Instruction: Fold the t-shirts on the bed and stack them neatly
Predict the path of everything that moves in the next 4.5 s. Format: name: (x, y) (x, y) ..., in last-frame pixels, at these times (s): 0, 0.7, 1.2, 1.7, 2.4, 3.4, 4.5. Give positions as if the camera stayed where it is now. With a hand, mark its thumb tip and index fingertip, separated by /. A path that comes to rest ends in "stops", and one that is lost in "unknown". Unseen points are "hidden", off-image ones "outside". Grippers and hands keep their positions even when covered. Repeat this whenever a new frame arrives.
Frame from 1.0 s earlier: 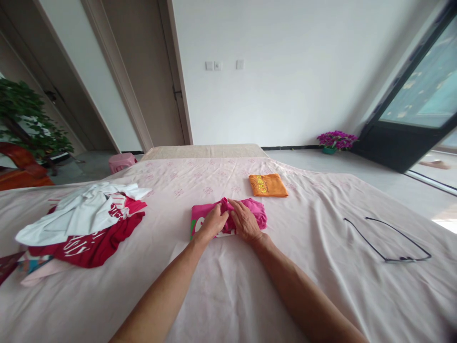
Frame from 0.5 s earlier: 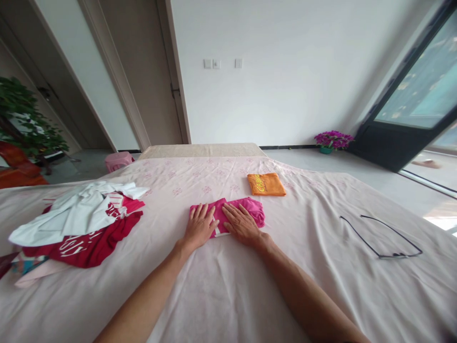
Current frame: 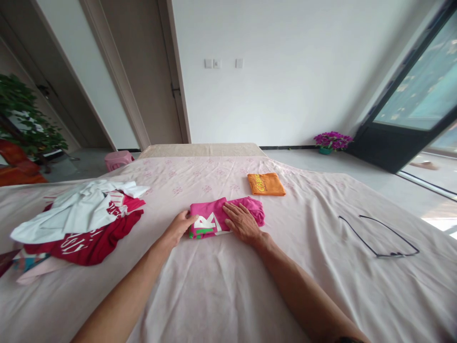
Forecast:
pink printed t-shirt: (225, 216) (206, 219) (219, 217) (230, 217) (233, 214) (228, 219) (209, 218)
left hand: (202, 215)/(199, 214) (178, 217)/(180, 211) (213, 204)/(210, 196) unknown
right hand: (226, 220)/(221, 207) (208, 230)/(206, 213) (208, 241)/(206, 224) (235, 204)/(231, 207) (249, 209)/(248, 193) (240, 214)/(243, 200) (217, 217)/(218, 204)

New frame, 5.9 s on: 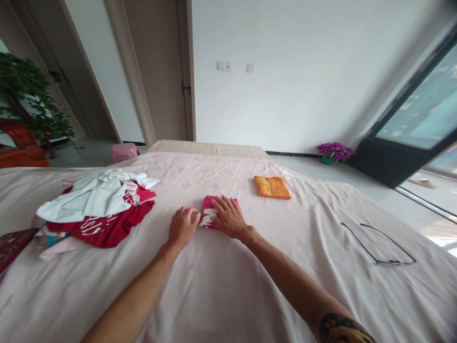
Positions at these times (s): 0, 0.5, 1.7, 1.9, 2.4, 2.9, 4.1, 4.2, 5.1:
pink printed t-shirt: (216, 212) (220, 210) (222, 211) (223, 210) (226, 214) (227, 220) (273, 184) (277, 182) hidden
left hand: (198, 214)/(198, 213) (198, 226)/(207, 221) (198, 226)/(208, 219) (202, 222)/(205, 214) (217, 212)/(215, 211) (217, 217)/(217, 218) (204, 215)/(205, 215) stops
right hand: (212, 217)/(212, 202) (210, 228)/(210, 208) (220, 233)/(214, 214) (220, 233)/(214, 214) (229, 239)/(223, 235) unknown

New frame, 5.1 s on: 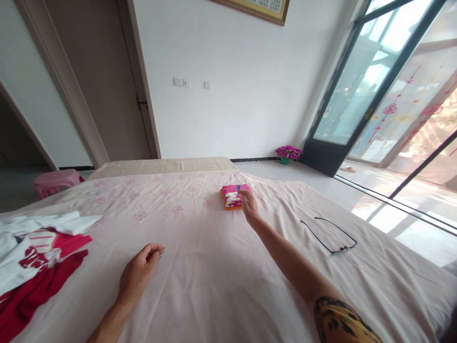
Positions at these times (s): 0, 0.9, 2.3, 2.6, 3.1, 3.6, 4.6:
white t-shirt with red print: (26, 243) (26, 243) outside (131, 239) (175, 251) (175, 253) (171, 253)
left hand: (159, 253)/(162, 251) (155, 253)/(162, 251) outside (126, 250)/(136, 239) (121, 276)/(127, 264) (121, 274)/(123, 272) (102, 268)/(109, 263)

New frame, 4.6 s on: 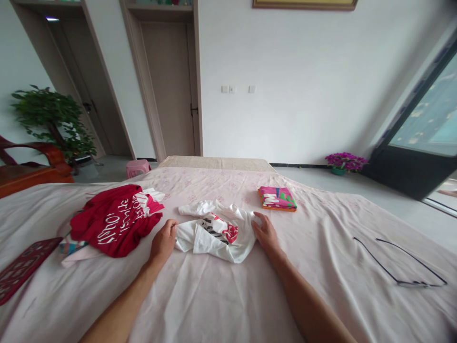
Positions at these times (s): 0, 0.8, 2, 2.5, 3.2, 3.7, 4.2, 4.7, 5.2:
white t-shirt with red print: (216, 231) (216, 221) (169, 186) stops
red t-shirt with white lettering: (118, 219) (118, 219) (201, 239) (195, 243) (217, 230) (213, 233) (215, 231) (215, 220) (225, 229)
left hand: (174, 226)/(177, 224) (207, 214)/(208, 213) (223, 241)/(229, 239) (169, 230)/(168, 219) (172, 222)/(169, 213) (170, 222)/(171, 217) (171, 220)/(170, 218) (169, 196)/(166, 192) (202, 253)/(208, 244)
right hand: (254, 222)/(254, 213) (244, 226)/(239, 222) (255, 218)/(248, 217) (221, 263)/(216, 238) (263, 226)/(262, 220) (283, 209)/(283, 209) (243, 215)/(246, 205) (249, 195)/(245, 202) (256, 218)/(259, 219)

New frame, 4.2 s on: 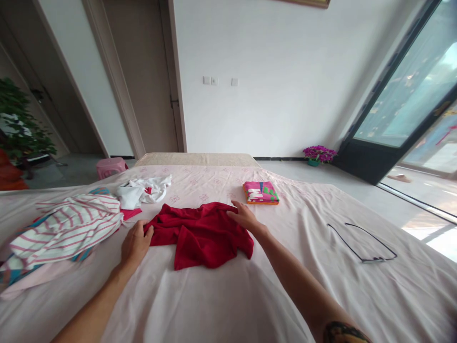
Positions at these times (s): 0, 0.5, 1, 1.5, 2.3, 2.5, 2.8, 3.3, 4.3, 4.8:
red t-shirt with white lettering: (200, 232) (199, 221) (209, 230) (203, 244) (198, 254) (197, 254) (199, 244) (195, 227) (195, 229) (192, 230)
left hand: (150, 226)/(148, 224) (145, 200)/(142, 195) (185, 259)/(191, 248) (154, 244)/(156, 245) (149, 232)/(156, 218) (151, 232)/(152, 229) (147, 216)/(146, 211) (154, 199)/(149, 194) (156, 232)/(156, 236) (152, 201)/(160, 192)
right hand: (228, 213)/(231, 202) (233, 193)/(230, 199) (241, 215)/(244, 216) (254, 219)/(253, 222) (243, 238)/(233, 225) (237, 238)/(232, 233) (235, 208)/(237, 212) (233, 193)/(232, 187) (249, 213)/(249, 207) (226, 217)/(225, 206)

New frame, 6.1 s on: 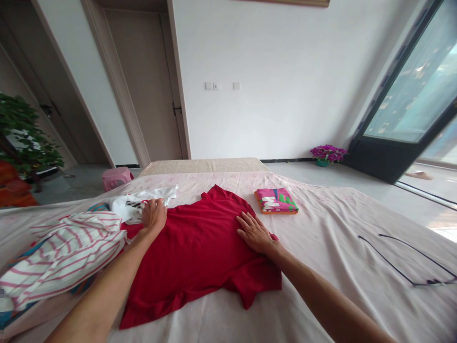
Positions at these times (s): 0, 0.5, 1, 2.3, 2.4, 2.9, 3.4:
red t-shirt with white lettering: (202, 251) (204, 243) (206, 243) (204, 233) (204, 234) (206, 234) (207, 245)
left hand: (165, 207)/(163, 201) (171, 241)/(168, 226) (175, 271)/(180, 249) (151, 249)/(145, 243) (150, 254)/(142, 246) (145, 262)/(149, 243) (153, 260)/(150, 249)
right hand: (239, 230)/(237, 217) (243, 227)/(244, 214) (241, 251)/(237, 233) (258, 211)/(258, 218) (262, 217)/(264, 226) (272, 235)/(271, 238) (264, 236)/(255, 235)

